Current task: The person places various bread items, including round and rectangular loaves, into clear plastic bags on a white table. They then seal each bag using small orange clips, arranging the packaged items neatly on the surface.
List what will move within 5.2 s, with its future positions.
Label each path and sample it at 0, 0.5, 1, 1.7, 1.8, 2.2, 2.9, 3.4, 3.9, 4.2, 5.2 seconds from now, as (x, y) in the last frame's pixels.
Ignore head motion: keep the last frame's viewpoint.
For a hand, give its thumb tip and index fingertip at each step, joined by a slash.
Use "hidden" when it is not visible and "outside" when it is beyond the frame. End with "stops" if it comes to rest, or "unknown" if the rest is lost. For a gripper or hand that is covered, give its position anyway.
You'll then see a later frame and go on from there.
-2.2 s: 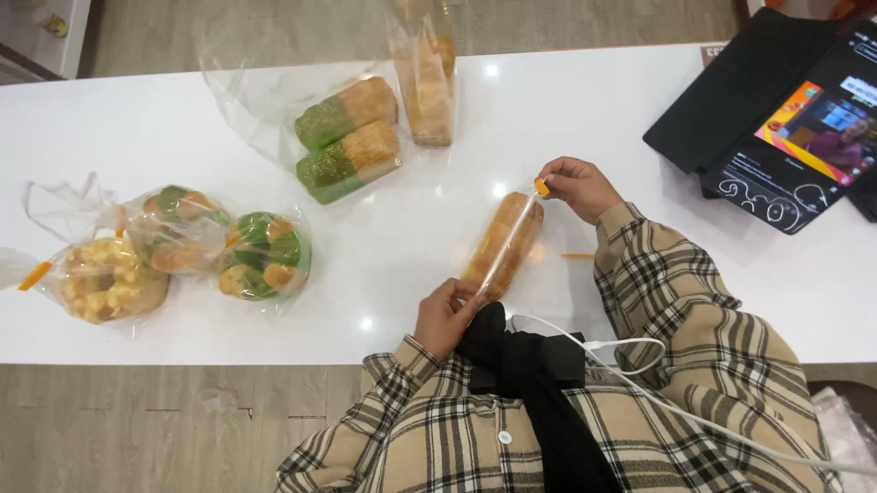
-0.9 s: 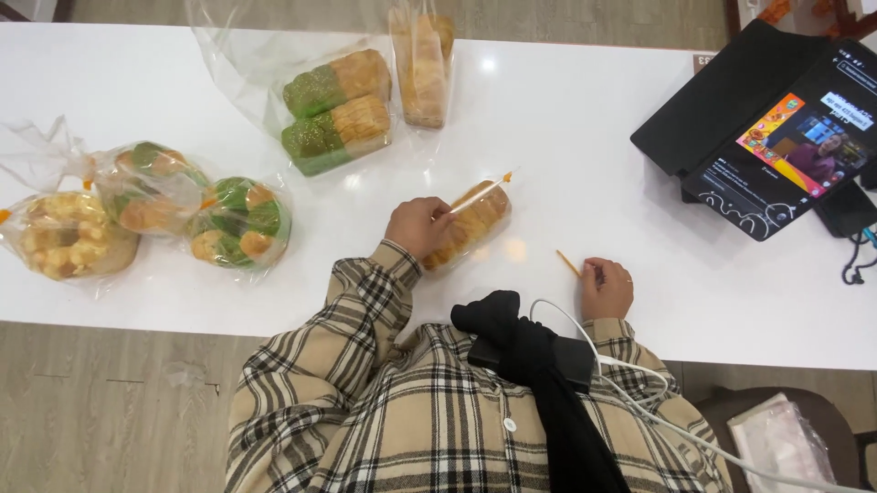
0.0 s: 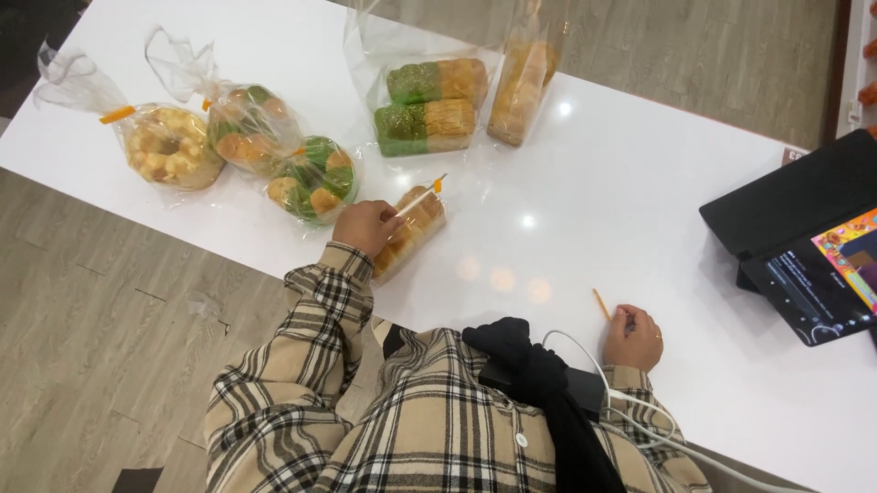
golden loaf in sealed clear bag: (407, 233) (352, 268) (60, 246) (104, 135) (103, 147) stops
orange twist tie: (602, 304) (599, 304) (529, 262) (474, 266) (487, 276) (550, 295) (607, 244) (453, 92) (436, 98) (570, 124) (584, 253)
green and golden loaf in clear bag: (425, 126) (425, 126) (425, 126) (425, 126) (425, 126) (425, 126) (415, 168) (409, 210) (403, 209) (444, 206) (490, 242)
left hand: (398, 220)/(392, 216) (329, 253)/(332, 259) (32, 234)/(46, 239) (52, 108)/(58, 112) (9, 80)/(6, 79) (297, 75)/(266, 21) (373, 139)/(372, 143) (358, 212)/(363, 210) (322, 219)/(330, 210) (353, 181)/(366, 178) (428, 228)/(432, 215)
right hand: (620, 312)/(621, 313) (624, 312)/(622, 311) (553, 275)/(557, 276) (504, 287)/(504, 288) (513, 295)/(513, 297) (564, 315)/(565, 309) (587, 239)/(583, 237) (432, 112)/(432, 102) (422, 124)/(421, 115) (530, 149)/(538, 143) (554, 256)/(555, 240)

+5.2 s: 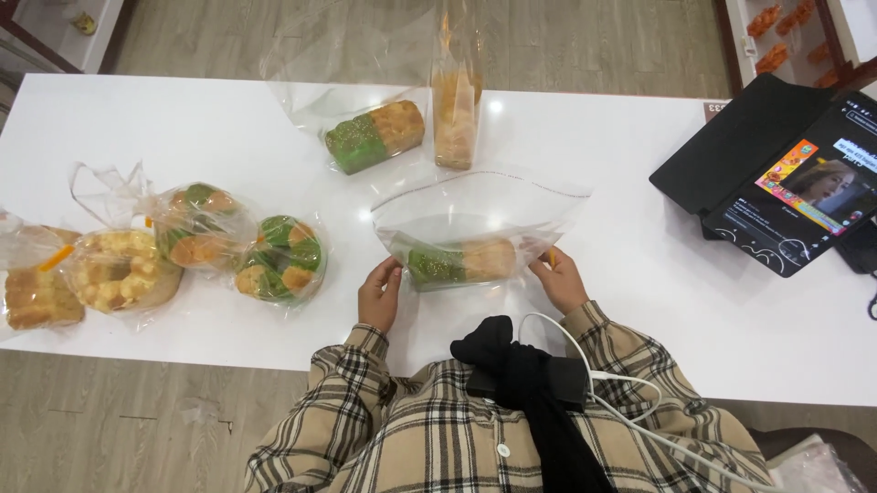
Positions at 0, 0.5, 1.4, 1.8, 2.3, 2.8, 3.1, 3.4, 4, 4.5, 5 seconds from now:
orange twist tie: (552, 256) (560, 250) (562, 258) (584, 251) (603, 227) (628, 206) (630, 208) (632, 210) (651, 186) (640, 204) (589, 264)
green and golden loaf in clear bag: (463, 262) (462, 260) (470, 267) (473, 262) (469, 264) (472, 260) (471, 260) (471, 260) (475, 256) (519, 242) (535, 265)
left hand: (399, 271)/(399, 257) (388, 256)/(391, 253) (411, 260)/(409, 253) (414, 242)/(421, 235) (415, 210)/(414, 200) (412, 197)/(411, 198) (410, 197)/(405, 197) (408, 197)/(406, 198) (415, 218)/(413, 217) (456, 222)/(464, 195) (527, 282)/(522, 286)
right hand: (526, 262)/(522, 247) (533, 249)/(532, 243) (534, 260)/(533, 252) (547, 247)/(545, 243) (568, 215)/(562, 207) (583, 196)/(578, 194) (587, 196)/(580, 195) (591, 197)/(584, 196) (594, 176)/(598, 170) (598, 194)/(597, 173) (574, 263)/(573, 250)

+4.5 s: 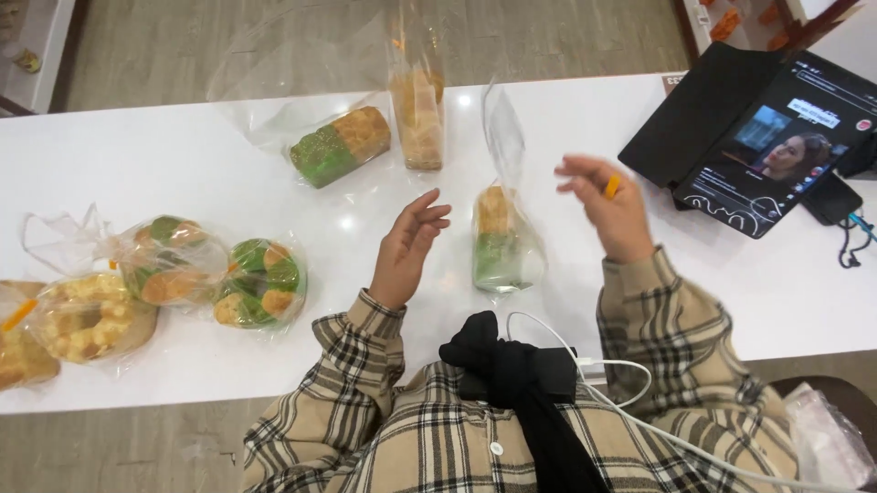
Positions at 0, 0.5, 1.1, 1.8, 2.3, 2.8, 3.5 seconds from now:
orange twist tie: (611, 186) (571, 249) (606, 277) (621, 274) (606, 269) stops
green and golden loaf in clear bag: (497, 240) (518, 257) (519, 255) (517, 253) (504, 262) (504, 267) (497, 270)
left hand: (432, 228)/(437, 198) (511, 277)/(508, 280) (458, 222)/(458, 201) (451, 230)/(451, 225) (439, 245)/(441, 244) (445, 252)/(449, 250) (443, 246)/(447, 248)
right hand: (569, 181)/(566, 160) (556, 250)/(554, 237) (569, 273)/(581, 257) (586, 270)/(588, 262) (573, 268)/(572, 261) (566, 266)/(562, 256) (564, 270)/(559, 267)

